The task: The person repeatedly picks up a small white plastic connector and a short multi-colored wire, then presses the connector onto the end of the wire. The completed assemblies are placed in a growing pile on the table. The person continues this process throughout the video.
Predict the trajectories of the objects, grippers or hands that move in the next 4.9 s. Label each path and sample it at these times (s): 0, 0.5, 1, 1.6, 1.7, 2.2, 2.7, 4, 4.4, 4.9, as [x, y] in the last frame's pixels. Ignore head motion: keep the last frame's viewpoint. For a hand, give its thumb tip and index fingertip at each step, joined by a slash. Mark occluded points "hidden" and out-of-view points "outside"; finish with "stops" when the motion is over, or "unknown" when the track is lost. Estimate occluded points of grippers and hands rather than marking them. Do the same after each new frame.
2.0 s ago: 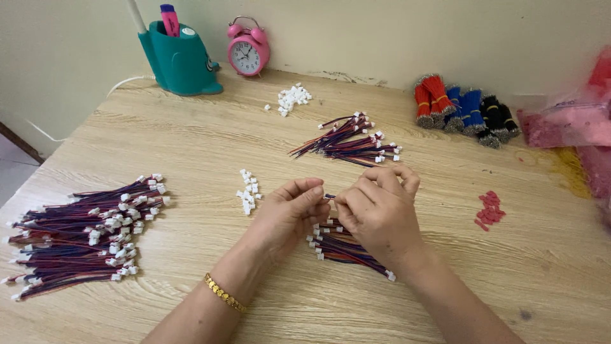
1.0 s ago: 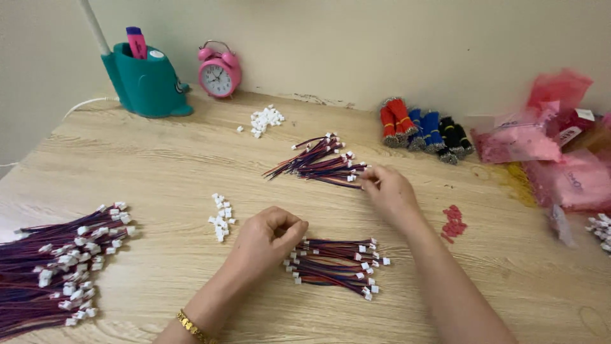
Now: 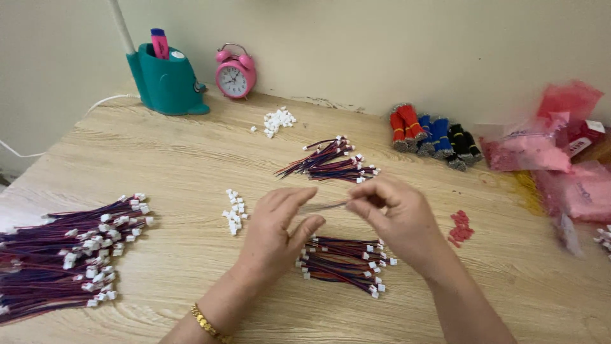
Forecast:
red, blue and black wire with white connector: [327, 205] [314, 223] [330, 207] [314, 220] [315, 221] [320, 215] [317, 212] [312, 227] stops
small white plastic connector: hidden hidden hidden hidden hidden hidden hidden hidden [273, 203] [302, 221]
left hand: [318, 217]/[317, 192] [323, 224]/[325, 219] [297, 220]/[301, 219] [308, 223]/[312, 225] [309, 223]/[313, 225] [310, 216]/[310, 212] [308, 212]/[310, 216] [250, 216]/[245, 212] [270, 206]/[271, 201] [297, 215]/[303, 215]
right hand: [353, 199]/[348, 193] [335, 220]/[332, 213] [356, 204]/[356, 197] [317, 222]/[315, 226] [319, 222]/[315, 226] [327, 218]/[323, 224] [324, 213]/[321, 207] [318, 231]/[315, 234] stops

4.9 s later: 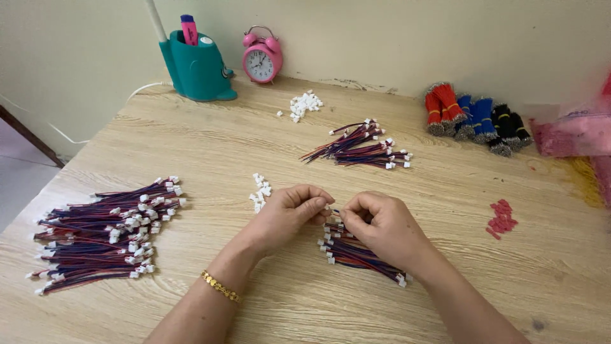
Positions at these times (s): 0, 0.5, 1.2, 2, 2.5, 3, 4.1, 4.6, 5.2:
left hand: [322, 200]/[328, 200] [323, 200]/[329, 201] [323, 202]/[330, 201] [325, 207]/[333, 204] [326, 209]/[334, 204] [327, 209]/[332, 203] [336, 213]/[339, 208] [329, 208]/[331, 202] [335, 208]/[337, 201]

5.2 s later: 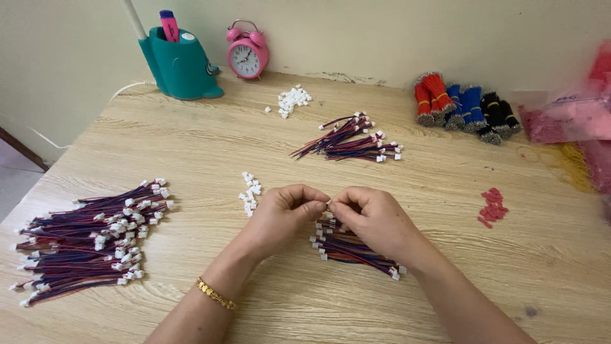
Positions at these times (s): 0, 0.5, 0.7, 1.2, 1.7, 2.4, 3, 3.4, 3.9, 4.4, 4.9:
red, blue and black wire with white connector: [330, 204] [322, 196] [322, 195] [326, 195] [326, 197] [325, 198] [325, 198] [324, 200] [333, 206] [360, 214] [361, 221]
small white plastic connector: [327, 204] [317, 196] [314, 195] [315, 196] [316, 197] [316, 198] [317, 197] [320, 199] [327, 205] [326, 204] hidden
left hand: [325, 204]/[327, 197] [314, 194]/[317, 192] [311, 192]/[316, 191] [311, 193]/[317, 191] [312, 194]/[318, 192] [313, 197]/[319, 194] [314, 196]/[319, 192] [315, 197]/[319, 194] [326, 208]/[327, 193] [324, 205]/[328, 197] [323, 209]/[328, 208]
right hand: [335, 208]/[331, 212] [329, 200]/[326, 199] [325, 200]/[324, 199] [329, 200]/[334, 204] [332, 198]/[334, 204] [327, 198]/[334, 202] [328, 199]/[332, 203] [325, 199]/[329, 202] [336, 208]/[334, 211] [364, 171]/[359, 167] [381, 153]/[375, 155]

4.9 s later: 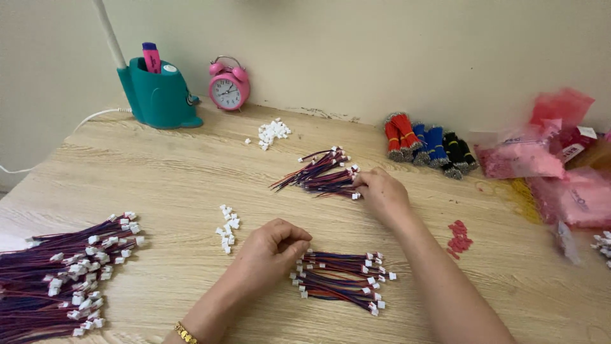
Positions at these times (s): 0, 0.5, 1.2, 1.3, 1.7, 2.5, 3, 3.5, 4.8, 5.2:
red, blue and black wire with white connector: hidden [335, 181] [337, 188] [336, 188] [335, 208] [330, 217] [316, 240] [321, 232] [311, 237] [315, 237]
left hand: [305, 244]/[309, 242] [298, 238]/[303, 232] [309, 219]/[315, 215] [307, 218]/[313, 212] [342, 217]/[339, 193] [296, 227]/[300, 225] [308, 242]/[312, 241] [309, 233]/[310, 231] [300, 234]/[300, 230] [238, 222]/[239, 215]
right hand: [358, 187]/[353, 188] [366, 188]/[360, 190] [364, 202]/[363, 202] [365, 195]/[360, 196] [365, 206]/[360, 196] [366, 211]/[363, 210] [321, 237]/[317, 238] [329, 235]/[326, 239] [316, 239]/[314, 238] [322, 243]/[317, 243]

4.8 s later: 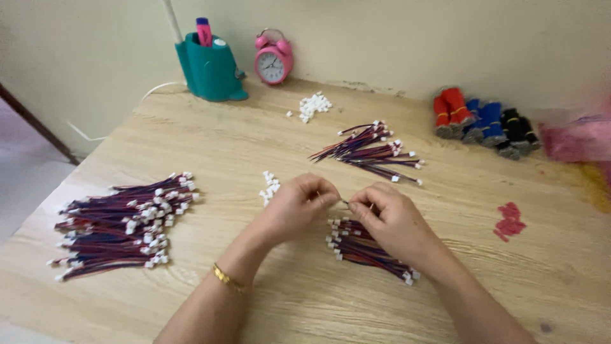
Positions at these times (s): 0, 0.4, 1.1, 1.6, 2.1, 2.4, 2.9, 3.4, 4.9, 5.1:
small white plastic connector: hidden hidden hidden hidden [339, 191] [348, 195] [346, 194] [342, 196] [348, 199] [349, 199]
left hand: [336, 198]/[336, 195] [278, 185]/[280, 180] [293, 189]/[295, 182] [312, 194]/[310, 191] [334, 189]/[340, 182] [342, 201]/[348, 194] [344, 198]/[350, 189] [340, 195]/[344, 193] [344, 198]/[347, 194] [344, 198]/[346, 194]

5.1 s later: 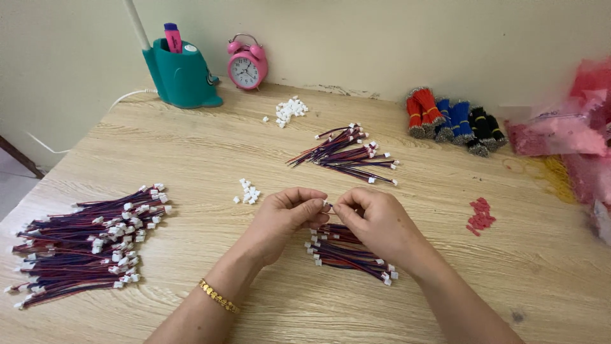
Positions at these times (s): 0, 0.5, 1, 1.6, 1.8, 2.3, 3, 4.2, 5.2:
left hand: [321, 202]/[323, 198] [323, 203]/[325, 199] [326, 206]/[327, 203] [322, 203]/[323, 205] [318, 200]/[321, 203] [321, 202]/[325, 204] [322, 202]/[325, 205] [321, 208]/[325, 212] [325, 208]/[326, 211]

